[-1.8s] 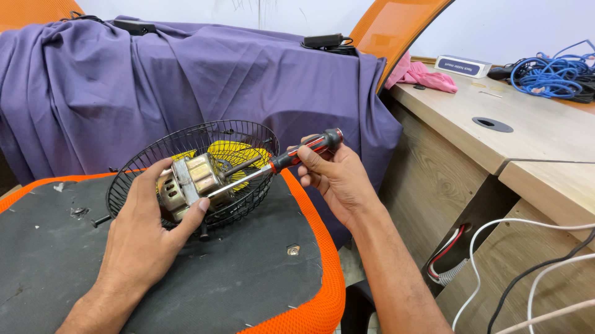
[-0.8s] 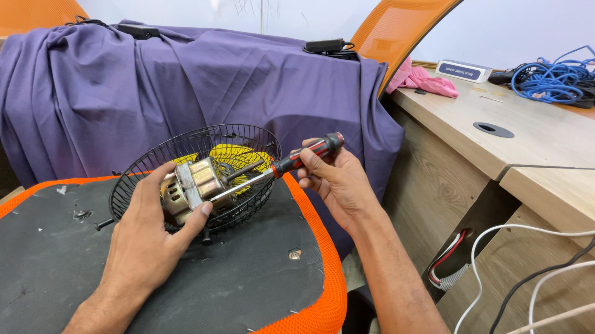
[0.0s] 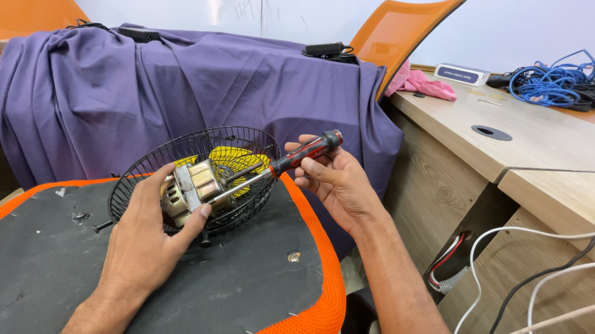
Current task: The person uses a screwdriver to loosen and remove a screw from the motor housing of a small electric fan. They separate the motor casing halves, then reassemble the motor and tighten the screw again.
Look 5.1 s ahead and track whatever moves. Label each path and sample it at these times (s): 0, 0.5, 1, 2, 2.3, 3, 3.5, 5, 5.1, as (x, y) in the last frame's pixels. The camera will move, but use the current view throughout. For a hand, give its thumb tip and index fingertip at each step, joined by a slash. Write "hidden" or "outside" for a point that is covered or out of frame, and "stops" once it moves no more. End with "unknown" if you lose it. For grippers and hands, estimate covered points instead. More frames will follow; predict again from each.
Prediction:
right hand: (307, 162)/(304, 142) (305, 155)/(304, 143) (310, 158)/(306, 138) (309, 159)/(308, 138) (311, 155)/(308, 137) (309, 158)/(307, 140) (305, 148)/(304, 145) (303, 150)/(303, 148) (306, 158)/(304, 143)

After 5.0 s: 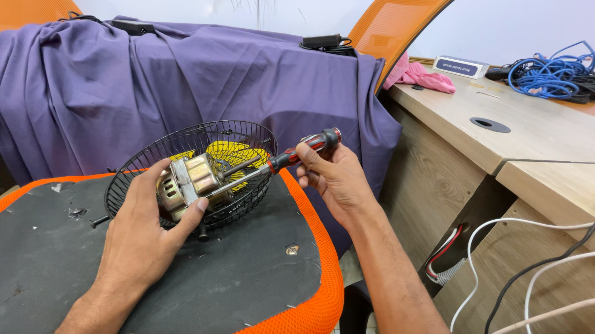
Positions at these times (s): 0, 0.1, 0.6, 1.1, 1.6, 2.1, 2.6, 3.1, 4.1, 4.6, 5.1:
left hand: (200, 201)/(163, 161) (200, 201)/(162, 161) (201, 201)/(164, 161) (200, 202)/(164, 154) (204, 203)/(186, 148) (200, 201)/(186, 155) stops

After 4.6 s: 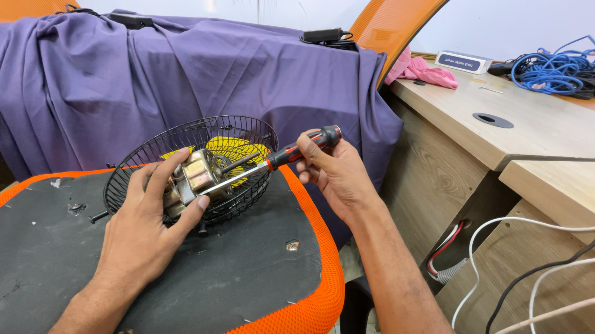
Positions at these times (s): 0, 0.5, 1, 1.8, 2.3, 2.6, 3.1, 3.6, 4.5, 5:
red and black screwdriver: (278, 160) (275, 159) (274, 158) (241, 138) (235, 136) (255, 154) (263, 159) (261, 155) (260, 153) (262, 158)
left hand: (203, 203)/(183, 151) (200, 201)/(183, 152) (226, 191)/(184, 143) (202, 179)/(198, 167) (195, 183)/(192, 171) (206, 189)/(200, 177) (204, 195)/(188, 148) (195, 195)/(173, 150) (197, 200)/(151, 151) (185, 192)/(149, 153)
right hand: (302, 137)/(301, 136) (305, 149)/(305, 137) (297, 139)/(298, 138) (446, 120)/(434, 148) (328, 133)/(323, 135) (294, 154)/(294, 119) (296, 148)/(298, 126) (298, 141)/(295, 122) (299, 141)/(293, 121) (297, 138)/(291, 128)

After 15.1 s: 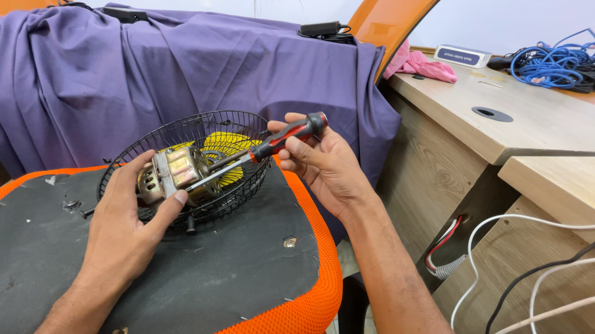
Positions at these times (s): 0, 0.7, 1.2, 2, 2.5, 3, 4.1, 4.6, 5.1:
metal fan motor: (173, 175) (172, 178) (175, 177) (191, 163) (189, 164) (188, 165) (188, 168) (185, 171) (184, 172)
left hand: (181, 195)/(149, 152) (178, 197)/(148, 155) (180, 195)/(150, 155) (187, 169)/(166, 140) (185, 176)/(163, 142) (184, 176)/(163, 142) (184, 182)/(165, 146) (182, 184)/(162, 151) (181, 188)/(161, 153)
right hand: (295, 141)/(293, 121) (292, 144)/(290, 125) (294, 139)/(294, 129) (298, 140)/(301, 135) (293, 132)/(299, 130) (294, 145)/(301, 128) (289, 138)/(299, 133) (288, 154)/(296, 135) (284, 148)/(293, 136)

